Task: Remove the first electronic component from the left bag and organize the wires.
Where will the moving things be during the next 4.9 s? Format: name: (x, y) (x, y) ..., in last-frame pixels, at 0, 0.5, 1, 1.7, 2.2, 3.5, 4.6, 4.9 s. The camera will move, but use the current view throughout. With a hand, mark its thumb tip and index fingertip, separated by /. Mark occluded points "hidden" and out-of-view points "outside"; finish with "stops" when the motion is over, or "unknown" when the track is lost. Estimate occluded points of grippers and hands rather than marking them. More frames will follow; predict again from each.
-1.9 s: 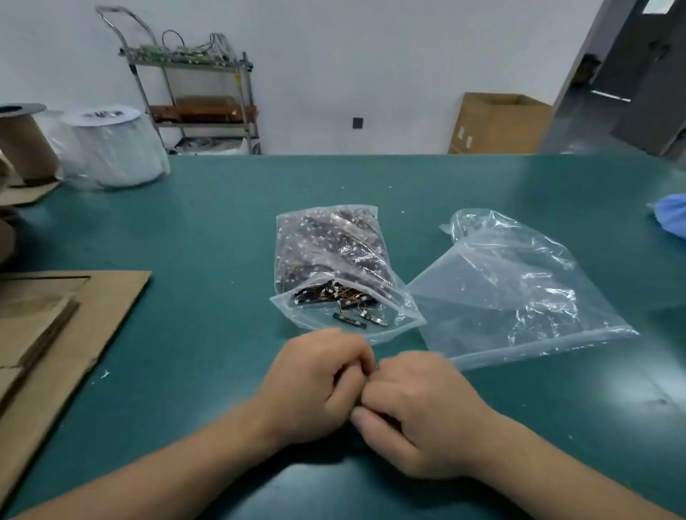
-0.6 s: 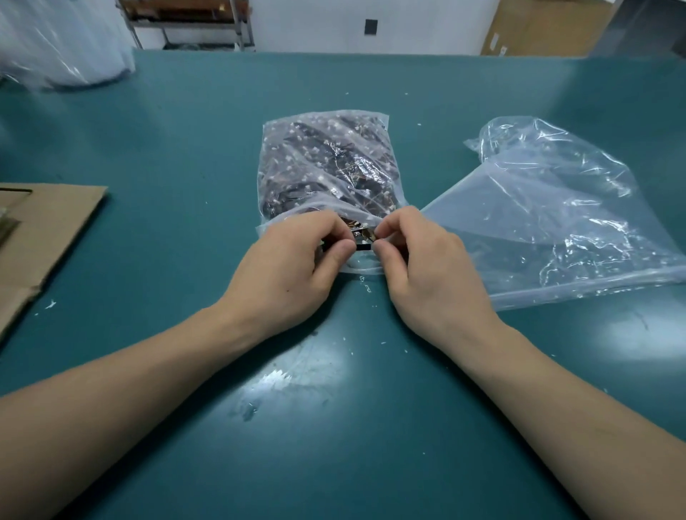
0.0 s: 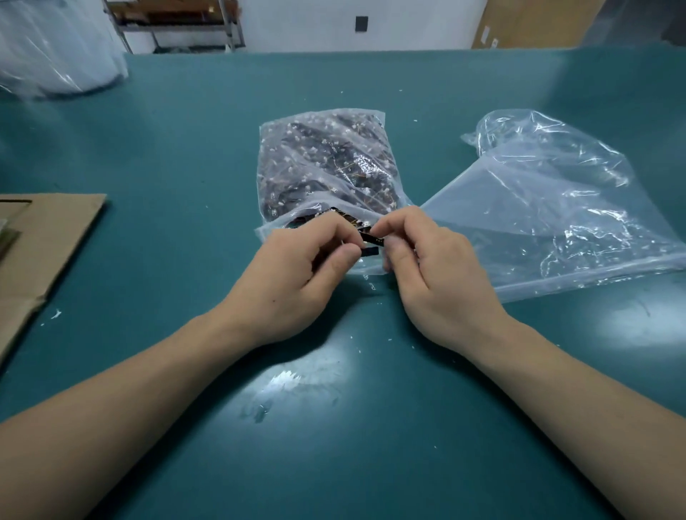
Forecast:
black circuit strip with wire and white plug: (370, 252) (394, 291) (393, 277) (385, 309) (388, 291) (392, 295) (395, 297) (396, 304)
left hand: (352, 246)/(355, 248) (373, 291)/(383, 279) (371, 264)/(376, 290) (385, 291)/(378, 310) (366, 285)/(357, 300) (375, 295)/(372, 313) (376, 294)/(370, 311) (382, 300)/(375, 316)
right hand: (392, 239)/(375, 233) (399, 297)/(388, 280) (411, 273)/(404, 265) (388, 310)/(402, 323) (402, 282)/(407, 307) (407, 294)/(414, 314) (408, 296)/(412, 316) (409, 303)/(418, 321)

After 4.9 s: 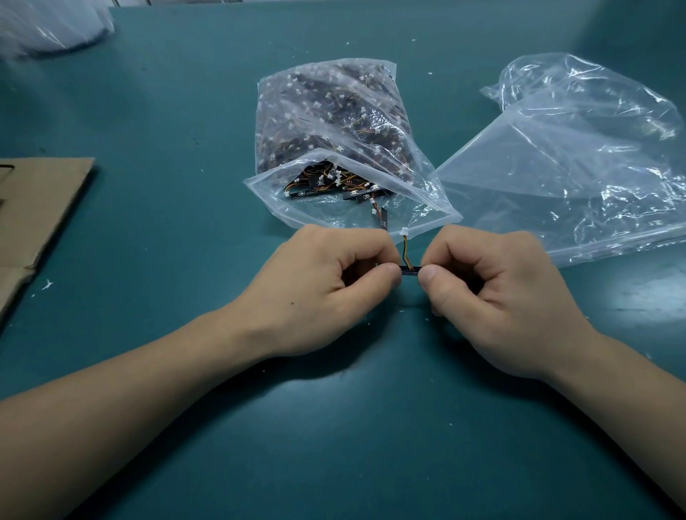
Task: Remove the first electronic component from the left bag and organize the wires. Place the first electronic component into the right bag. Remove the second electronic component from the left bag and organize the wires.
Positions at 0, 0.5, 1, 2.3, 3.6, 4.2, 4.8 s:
black circuit strip with wire and white plug: (409, 270) (408, 273) (403, 261) (563, 193) stops
black circuit strip with wire and white plug: (384, 220) (384, 220) (384, 220) (391, 240) (399, 241) (406, 267) (400, 250)
left hand: (393, 266)/(385, 285) (387, 268)/(385, 283) (356, 224)/(382, 224) (383, 260)/(393, 259) (384, 244)/(381, 252) (397, 268)/(406, 288) (390, 247)/(380, 262)
right hand: (423, 270)/(433, 290) (421, 273)/(433, 293) (423, 274)/(447, 317) (410, 274)/(399, 217) (404, 260)/(413, 264) (417, 257)/(422, 268) (415, 242)/(417, 266)

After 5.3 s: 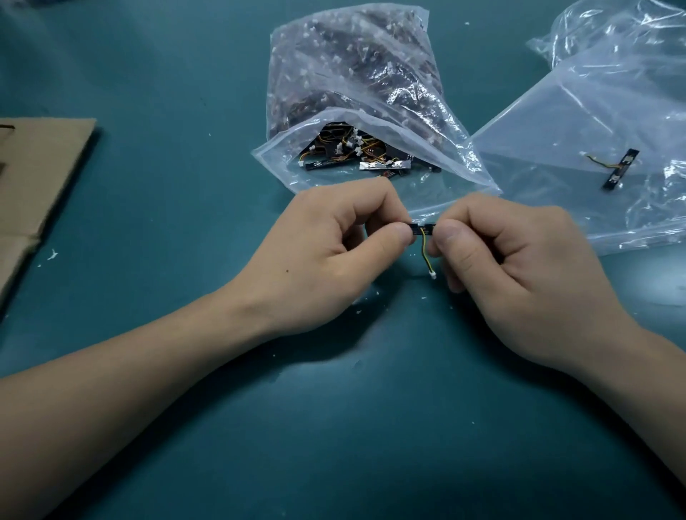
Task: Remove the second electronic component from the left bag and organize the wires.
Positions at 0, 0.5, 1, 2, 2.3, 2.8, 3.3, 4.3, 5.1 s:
black circuit strip with wire and white plug: (422, 229) (420, 232) (418, 225) (408, 218) (413, 232) (426, 214) (426, 220) (424, 231) (552, 156)
left hand: (403, 229)/(395, 246) (402, 233)/(395, 250) (404, 227)/(396, 244) (393, 211)/(384, 235) (400, 224)/(397, 245) (396, 220)/(413, 234) (393, 219)/(405, 245) (400, 230)/(408, 250) (390, 231)/(397, 196)
right hand: (442, 220)/(438, 255) (438, 223)/(436, 255) (441, 218)/(437, 252) (428, 214)/(431, 251) (428, 235)/(453, 271) (457, 201)/(466, 254) (424, 232)/(428, 260) (441, 228)/(452, 278) (441, 218)/(416, 238)

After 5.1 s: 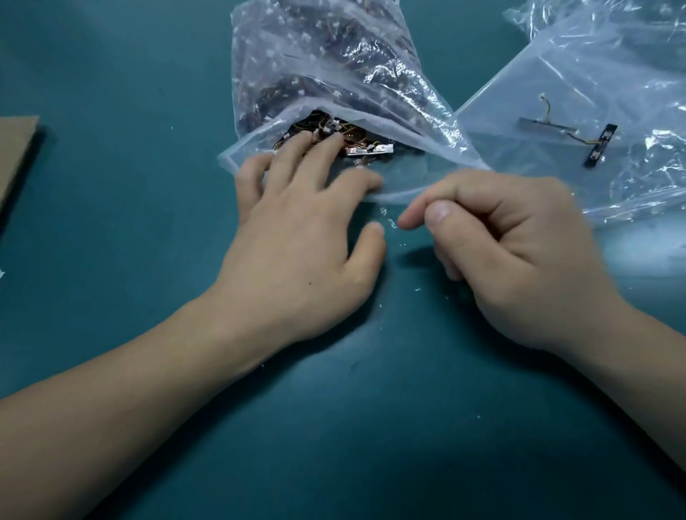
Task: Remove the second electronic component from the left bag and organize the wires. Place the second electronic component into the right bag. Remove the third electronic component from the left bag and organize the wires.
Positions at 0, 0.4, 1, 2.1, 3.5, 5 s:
black circuit strip with wire and white plug: (364, 161) (385, 183) (416, 216) (408, 208) (407, 209) (411, 204)
left hand: (377, 221)/(381, 182) (374, 218)/(374, 169) (393, 197)/(367, 188) (386, 194)/(383, 231) (386, 204)/(376, 230) (389, 201)/(378, 224)
right hand: (431, 204)/(405, 227) (425, 206)/(406, 213) (428, 188)/(417, 234) (433, 191)/(435, 232) (422, 208)/(416, 235) (445, 192)/(412, 223)

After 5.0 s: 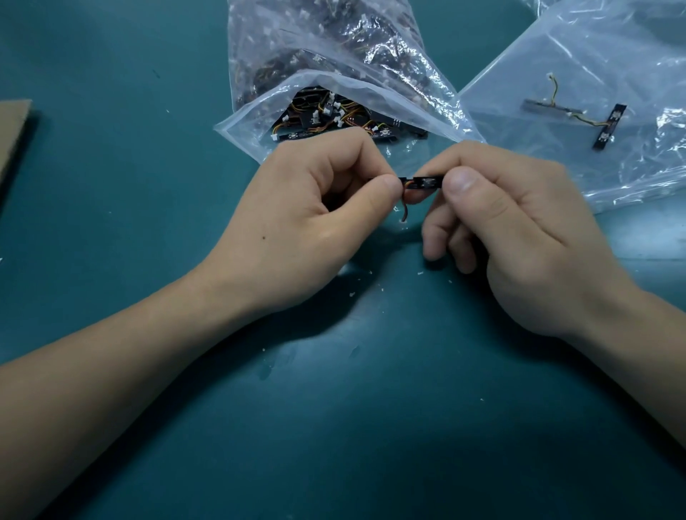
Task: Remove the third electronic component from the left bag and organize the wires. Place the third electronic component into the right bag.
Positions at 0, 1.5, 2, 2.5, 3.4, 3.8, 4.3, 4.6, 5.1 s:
black circuit strip with wire and white plug: (414, 182) (420, 200) (411, 189) (421, 207) (402, 215) (538, 71) (534, 127) stops
black circuit strip with wire and white plug: hidden (373, 139) (373, 139) (373, 139) (373, 139) (372, 139) (370, 139) (359, 145) (423, 165)
left hand: (390, 182)/(379, 206) (402, 199)/(396, 223) (387, 189)/(379, 216) (393, 201)/(394, 225) (394, 209)/(374, 234) (344, 133)/(377, 146) (391, 203)/(379, 154) (383, 202)/(363, 172) (394, 175)/(399, 159)
right hand: (448, 171)/(414, 205) (437, 190)/(443, 233) (431, 181)/(420, 218) (441, 197)/(442, 238) (423, 212)/(444, 260) (523, 112)/(477, 134) (409, 215)/(397, 228) (413, 215)/(398, 228) (426, 177)/(424, 138)

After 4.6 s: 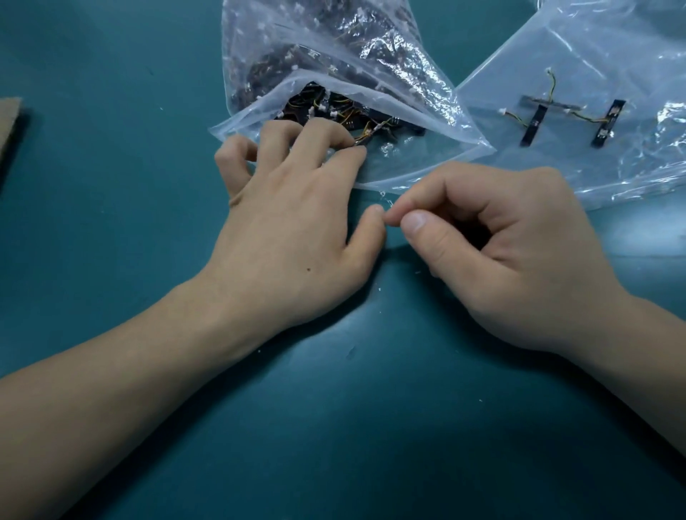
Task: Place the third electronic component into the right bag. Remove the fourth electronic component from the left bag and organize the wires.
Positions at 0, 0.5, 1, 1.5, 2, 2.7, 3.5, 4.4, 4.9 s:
black circuit strip with wire and white plug: (356, 143) (421, 162) (404, 172) (403, 205) (405, 180) (409, 186) (413, 203) (410, 201) (407, 203)
left hand: (381, 200)/(361, 170) (392, 173)/(397, 156) (392, 182)/(400, 163) (397, 172)/(356, 220) (372, 178)/(377, 205) (386, 170)/(388, 203) (389, 197)/(405, 230) (382, 184)/(395, 219) (369, 192)/(381, 224)
right hand: (411, 213)/(396, 227) (424, 175)/(422, 135) (427, 173)/(419, 205) (416, 183)/(418, 225) (419, 180)/(414, 212) (424, 176)/(417, 211) (436, 188)/(436, 225) (430, 189)/(431, 237) (426, 190)/(434, 240)

